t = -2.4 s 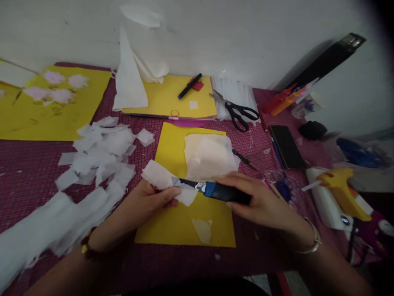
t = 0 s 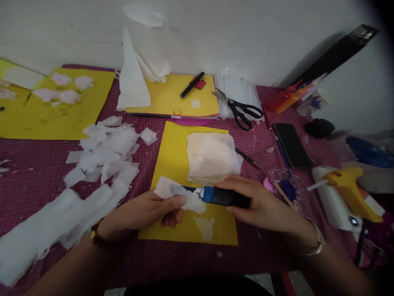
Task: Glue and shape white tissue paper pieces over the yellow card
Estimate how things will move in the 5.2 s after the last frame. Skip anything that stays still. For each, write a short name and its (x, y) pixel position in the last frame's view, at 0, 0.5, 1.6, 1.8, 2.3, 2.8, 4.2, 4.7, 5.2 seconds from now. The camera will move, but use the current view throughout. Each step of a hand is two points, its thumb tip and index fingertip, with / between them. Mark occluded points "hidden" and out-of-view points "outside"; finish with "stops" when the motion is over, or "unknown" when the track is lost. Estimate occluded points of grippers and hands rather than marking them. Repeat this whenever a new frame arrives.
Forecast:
blue and black utility knife: (214, 195) (215, 193) (211, 189) (211, 190) (212, 191) (217, 190) (251, 151) (258, 147) (256, 150)
folded white tissue strip: (179, 194) (183, 193) (190, 189) (188, 189) (194, 196) (182, 190) (182, 179) (178, 168) (155, 164)
left hand: (189, 198)/(180, 224) (189, 197)/(182, 216) (175, 174)/(181, 203) (184, 180)/(181, 203) (190, 191)/(186, 209) (182, 193)/(176, 211) (179, 181)/(173, 201) (169, 171)/(160, 186) (152, 163)/(148, 157)
right hand: (229, 206)/(211, 187) (231, 204)/(213, 185) (227, 198)/(212, 183) (227, 200)/(212, 183) (226, 201)/(211, 183) (232, 201)/(216, 184) (258, 164)/(252, 148) (262, 157)/(260, 146) (243, 120)/(242, 107)

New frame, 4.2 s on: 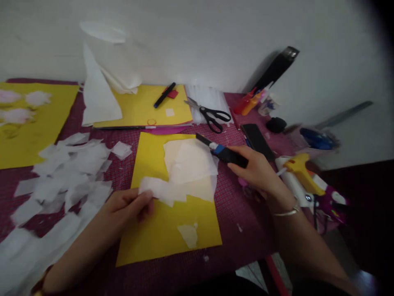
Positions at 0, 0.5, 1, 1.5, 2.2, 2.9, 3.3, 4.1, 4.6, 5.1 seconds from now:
blue and black utility knife: (223, 153) (230, 148) stops
black-handled scissors: (207, 113) (207, 113) (207, 112) (175, 153) (112, 186) (105, 195) (99, 191) (205, 109) (208, 109) (208, 109)
folded white tissue strip: (161, 190) (156, 179) (129, 179) (71, 154) (44, 159) (30, 167) (34, 169) hidden hidden hidden
left hand: (157, 192)/(153, 214) (146, 184)/(137, 201) (125, 179)/(121, 172) (55, 162)/(57, 165) (48, 164)/(42, 163) (48, 168)/(46, 170) (48, 168)/(45, 173) outside/(17, 169) (82, 167)/(87, 171) unknown
right hand: (231, 163)/(225, 150) (235, 156)/(233, 147) (215, 125)/(213, 113) (173, 176)/(163, 144) (97, 194)/(116, 193) (99, 207)/(117, 203) (87, 201)/(109, 200) (209, 118)/(211, 106) (210, 147)/(203, 138) (204, 181)/(192, 164)

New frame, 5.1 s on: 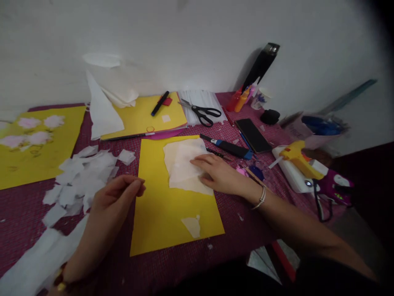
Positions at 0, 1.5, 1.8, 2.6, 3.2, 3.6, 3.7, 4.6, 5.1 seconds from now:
white tissue sheet: (187, 163) (197, 182) (191, 164) (185, 175) (181, 185) (184, 184) (185, 182) (187, 176) (186, 182)
right hand: (203, 177)/(189, 162) (208, 164)/(207, 161) (224, 141)/(207, 155) (201, 171)/(199, 174) (198, 170)/(199, 175) (201, 166)/(199, 168) (203, 162)/(200, 164) (203, 167)/(200, 168) (208, 160)/(204, 159)

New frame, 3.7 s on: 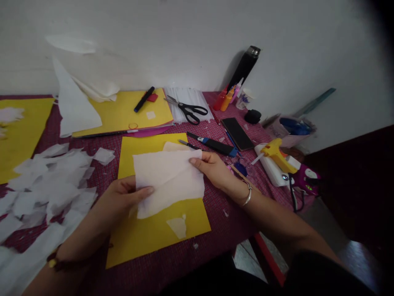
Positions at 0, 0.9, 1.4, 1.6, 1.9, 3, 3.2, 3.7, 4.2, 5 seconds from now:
white tissue sheet: (169, 181) (171, 175) (169, 176) (165, 179) (168, 173) (163, 190) (162, 191) (163, 187) (161, 185) (158, 211)
left hand: (155, 191)/(155, 188) (153, 193)/(151, 193) (159, 216)/(161, 199) (133, 202)/(141, 204) (141, 182)/(135, 194) (128, 200)/(128, 196) (128, 201)/(131, 195) (131, 195)/(131, 193) unknown
right hand: (188, 160)/(186, 162) (188, 165)/(185, 166) (192, 157)/(189, 157) (193, 151)/(187, 149) (188, 153)/(189, 156) (190, 174)/(189, 172) (192, 173)/(188, 174) (194, 169)/(191, 171) (195, 172)/(189, 176) (178, 188)/(167, 174)

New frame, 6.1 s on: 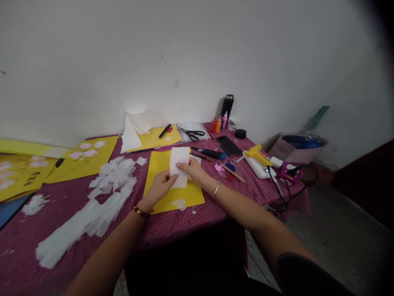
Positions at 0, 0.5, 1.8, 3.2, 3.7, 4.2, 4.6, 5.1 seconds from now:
blue and black utility knife: (209, 153) (209, 153) (209, 153) (177, 166) (178, 167) (179, 167) (180, 166) (180, 164)
white tissue sheet: (179, 167) (181, 171) (167, 167) (136, 165) (136, 165) (138, 165) (143, 163) (141, 163)
left hand: (179, 176)/(177, 180) (183, 179)/(181, 178) (168, 166)/(164, 173) (140, 164)/(138, 160) (142, 163)/(140, 159) (142, 163)/(139, 159) (147, 164)/(145, 158) (146, 163)/(141, 164)
right hand: (176, 165)/(177, 162) (183, 157)/(185, 158) (175, 168)/(178, 170) (187, 172)/(178, 162) (188, 172)/(179, 163) (188, 173)/(179, 164) (189, 171)/(180, 162) (189, 170)/(181, 160)

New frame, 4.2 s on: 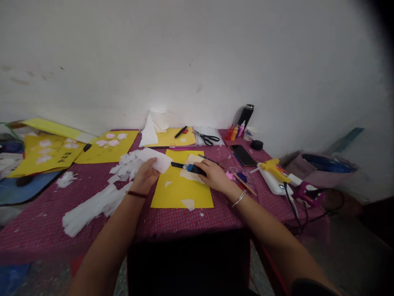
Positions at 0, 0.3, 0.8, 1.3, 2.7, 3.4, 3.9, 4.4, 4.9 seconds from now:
white tissue sheet: (155, 160) (160, 159) (158, 158) (162, 159) (162, 158) (166, 158) (170, 159) (171, 159) (174, 162)
left hand: (159, 158)/(156, 154) (164, 159)/(162, 154) (162, 159)/(158, 158) (166, 162)/(162, 160) (168, 158)/(164, 160) (172, 159)/(170, 159) (174, 159)/(168, 161) (177, 161)/(172, 165) (180, 163)/(177, 166)

